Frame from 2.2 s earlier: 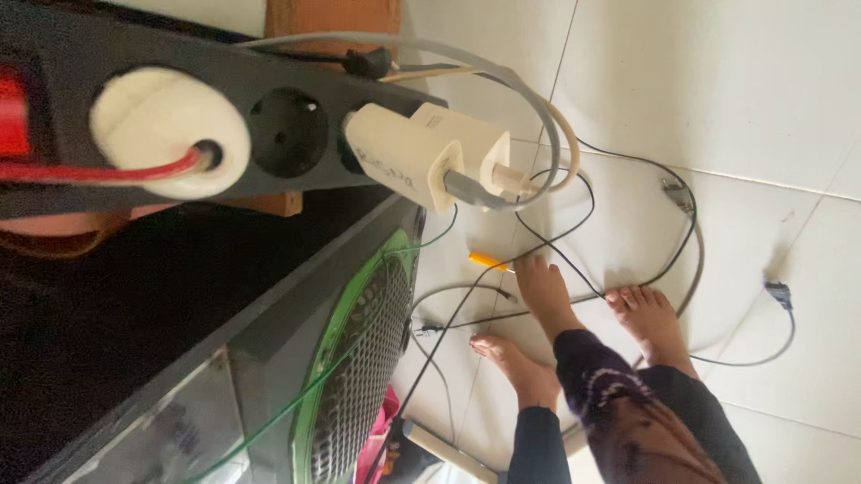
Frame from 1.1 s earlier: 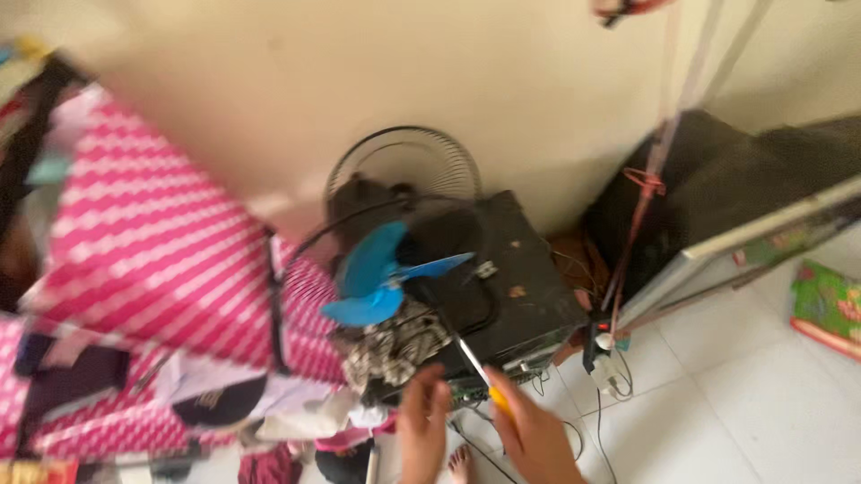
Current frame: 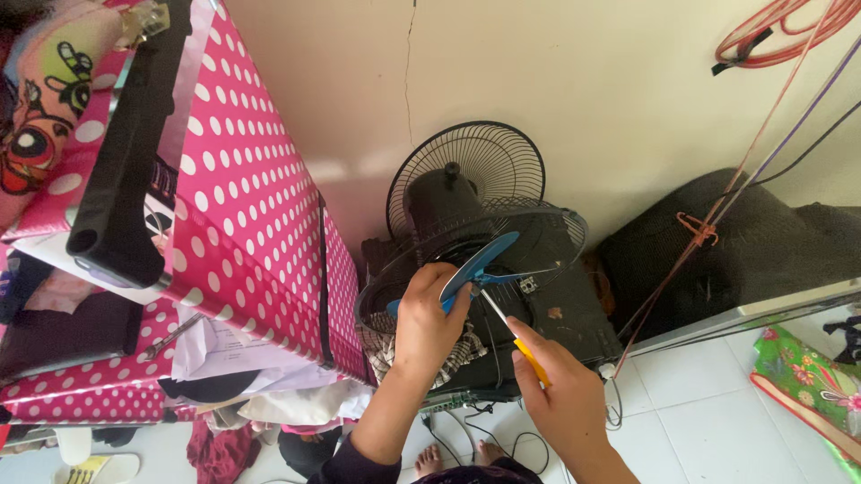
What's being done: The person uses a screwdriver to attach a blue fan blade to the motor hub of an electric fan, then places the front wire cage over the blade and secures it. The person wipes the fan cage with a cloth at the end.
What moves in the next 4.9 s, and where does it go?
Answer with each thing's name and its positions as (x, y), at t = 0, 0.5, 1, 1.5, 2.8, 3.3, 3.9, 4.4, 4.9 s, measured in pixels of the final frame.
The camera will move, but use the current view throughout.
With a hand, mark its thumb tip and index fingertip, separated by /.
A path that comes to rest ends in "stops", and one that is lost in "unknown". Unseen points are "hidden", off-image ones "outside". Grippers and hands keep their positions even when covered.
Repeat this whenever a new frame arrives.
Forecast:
yellow-handled screwdriver: (519, 343) (522, 343) (517, 343) (518, 331) (506, 343) (512, 331) (516, 333) (507, 349) (506, 367)
blue fan blade: (474, 276) (477, 275) (480, 274) (479, 272) (481, 270) (478, 275) (462, 284) (459, 286) (468, 295)
right hand: (516, 353)/(514, 318) (518, 353)/(517, 316) (513, 354)/(520, 333) (520, 354)/(518, 330) (500, 351)/(503, 325) (503, 346)/(507, 320) (514, 346)/(513, 314) (508, 362)/(503, 335) (503, 368)/(482, 351)

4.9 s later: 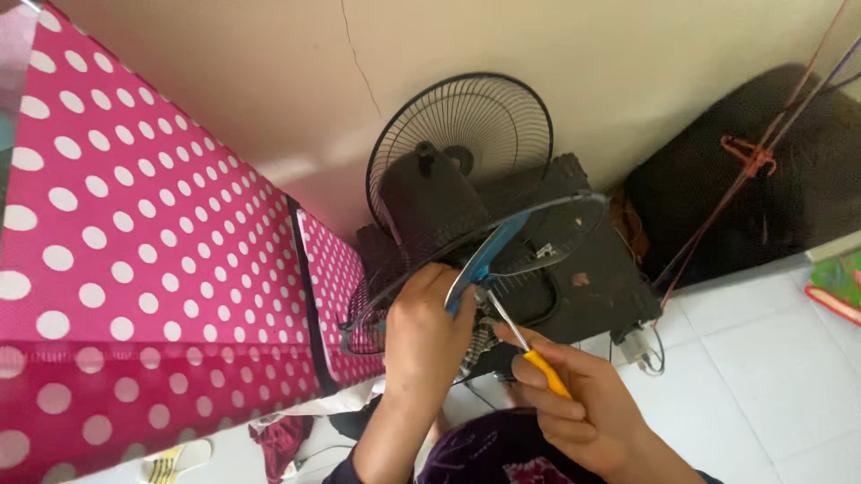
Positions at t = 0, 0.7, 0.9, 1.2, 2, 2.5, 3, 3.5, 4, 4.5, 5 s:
yellow-handled screwdriver: (530, 354) (521, 366) (539, 343) (534, 360) (566, 292) (550, 290) (584, 358) (527, 330) (527, 325) (534, 313) (524, 327)
blue fan blade: (479, 274) (487, 276) (486, 278) (494, 294) (468, 291) (468, 289) (472, 291) (473, 291) (478, 287) (486, 282) (485, 282)
left hand: (467, 289)/(462, 285) (474, 291)/(466, 286) (474, 298)/(467, 290) (477, 308)/(481, 288) (448, 319)/(439, 298) (445, 323)/(435, 301) (454, 310)/(449, 300) (459, 310)/(456, 296) (461, 310)/(460, 298) (467, 310)/(469, 289) (472, 309)/(473, 285)
right hand: (526, 357)/(501, 338) (520, 367)/(507, 347) (531, 369)/(531, 334) (536, 361)/(525, 337) (559, 299)/(559, 286) (527, 289)/(529, 280) (559, 371)/(565, 369) (481, 310)/(485, 300) (484, 304)/(487, 291) (489, 296)/(503, 288) (491, 302)/(494, 289)

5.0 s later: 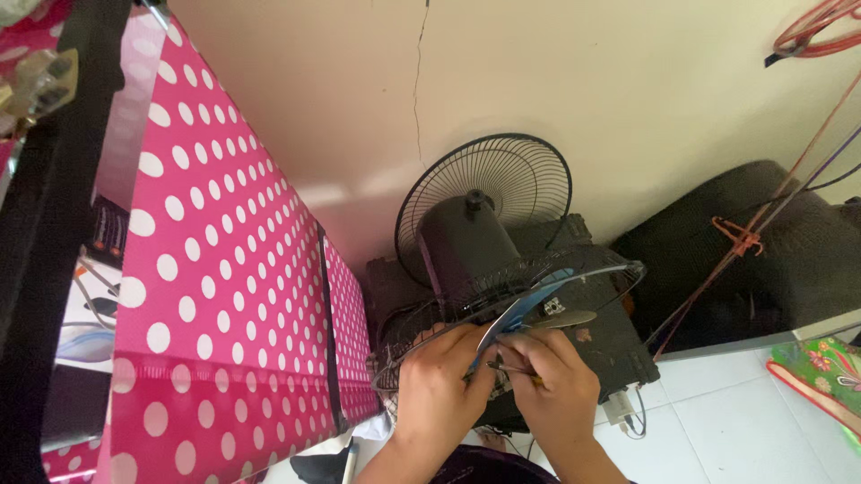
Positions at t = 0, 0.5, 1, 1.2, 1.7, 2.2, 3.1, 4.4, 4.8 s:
yellow-handled screwdriver: (534, 379) (545, 370) (542, 370) (530, 373) (531, 372) (548, 368) (562, 369) (563, 417) (552, 404)
right hand: (502, 350)/(507, 338) (508, 350)/(511, 334) (505, 348)/(509, 335) (503, 350)/(508, 337) (508, 348)/(509, 338) (514, 348)/(516, 339) (526, 367)/(544, 336) (541, 425)/(534, 386) (545, 425)/(542, 389)

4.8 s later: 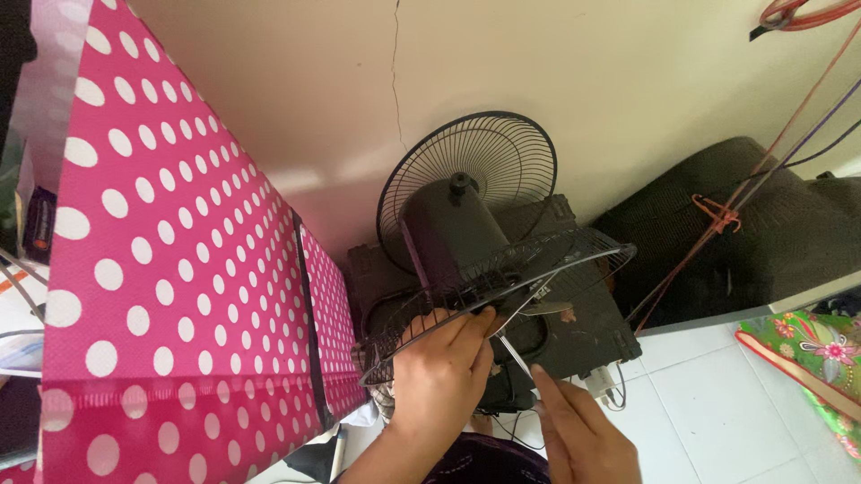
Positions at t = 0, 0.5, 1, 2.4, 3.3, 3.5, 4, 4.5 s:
yellow-handled screwdriver: (540, 386) (537, 387) (534, 404) (531, 391) (532, 406) (538, 402) (531, 408) (538, 403)
right hand: (533, 407)/(530, 372) (531, 408)/(528, 382) (533, 412)/(536, 391) (530, 403)/(532, 370) (534, 415)/(520, 394) (535, 409)/(537, 378) (539, 409)/(523, 390) (540, 398)/(524, 385)

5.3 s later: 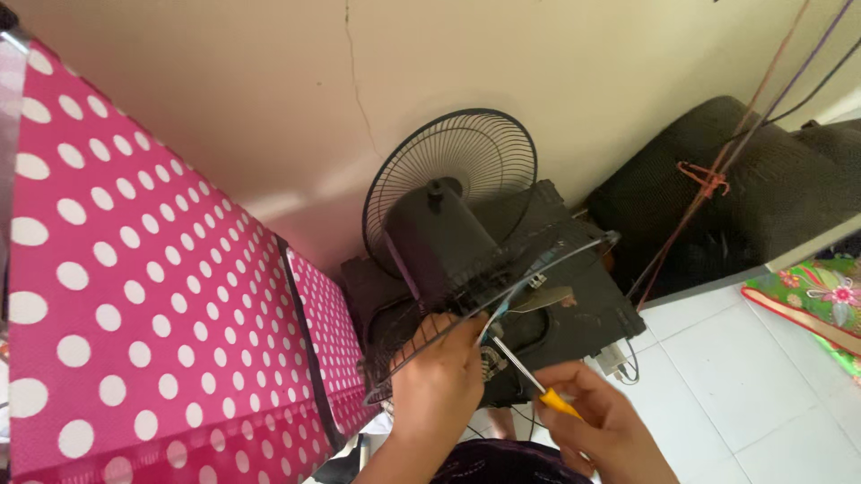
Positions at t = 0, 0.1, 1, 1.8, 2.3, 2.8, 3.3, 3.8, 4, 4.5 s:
yellow-handled screwdriver: (546, 394) (548, 384) (534, 395) (532, 397) (521, 387) (521, 388) (547, 372) (594, 212) (543, 165) (655, 111)
blue fan blade: (498, 313) (495, 312) (495, 311) (499, 314) (493, 311) (495, 312) (496, 313) (488, 321) (481, 319) (485, 332)
black wire front fan cage with centre badge: (449, 190) (449, 190) (449, 190) (449, 190) (449, 190) (449, 190) (449, 190) (449, 190) (449, 191) (547, 120)
left hand: (472, 342)/(479, 319) (474, 339)/(478, 321) (475, 334)/(479, 316) (474, 334)/(478, 317) (469, 331)/(472, 319) (467, 333)/(465, 328) (470, 334)/(463, 329) (458, 365)/(428, 330) (456, 379)/(421, 347) (522, 391)/(500, 356)
right hand: (550, 398)/(538, 379) (550, 395)/(551, 368) (538, 398)/(527, 362) (537, 398)/(513, 384) (530, 382)/(521, 356) (529, 385)/(514, 377) (552, 359)/(543, 380) (580, 172)/(569, 171) (509, 161)/(517, 140) (643, 106)/(639, 103)

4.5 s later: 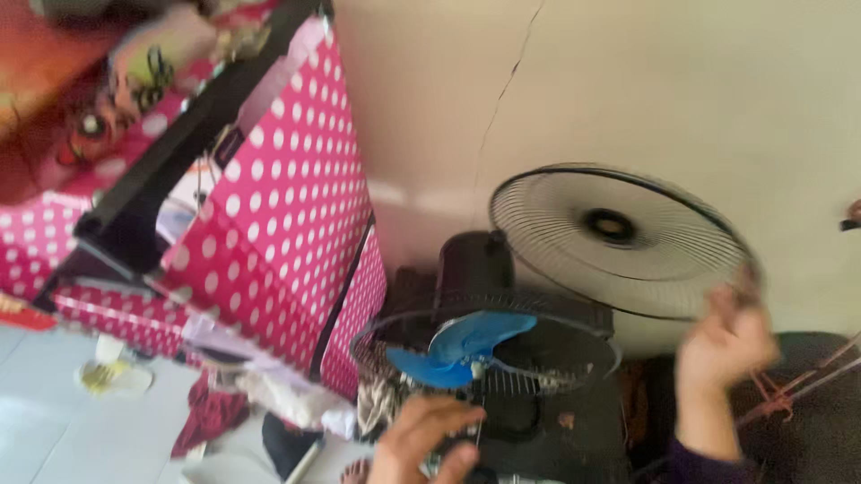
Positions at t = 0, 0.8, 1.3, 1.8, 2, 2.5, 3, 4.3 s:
yellow-handled screwdriver: (741, 298) (754, 464) (638, 428) (605, 430) (602, 436) (608, 440) (606, 434) (608, 433)
black wire front fan cage with centre badge: (616, 237) (582, 454) (489, 404) (475, 403) (474, 399) stops
left hand: (473, 451)/(474, 409) (400, 400)/(433, 424) (384, 363)/(360, 320) (376, 369)/(346, 314) (365, 370)/(343, 316) (356, 373)/(342, 322) (348, 367)/(341, 326) (347, 372)/(334, 327)
right hand: (730, 287)/(729, 284) (722, 409)/(708, 389) (631, 398)/(613, 382) (601, 400)/(591, 386) (601, 412)/(588, 392) (603, 417)/(592, 397) (600, 410)/(588, 392) (599, 410)/(588, 392)

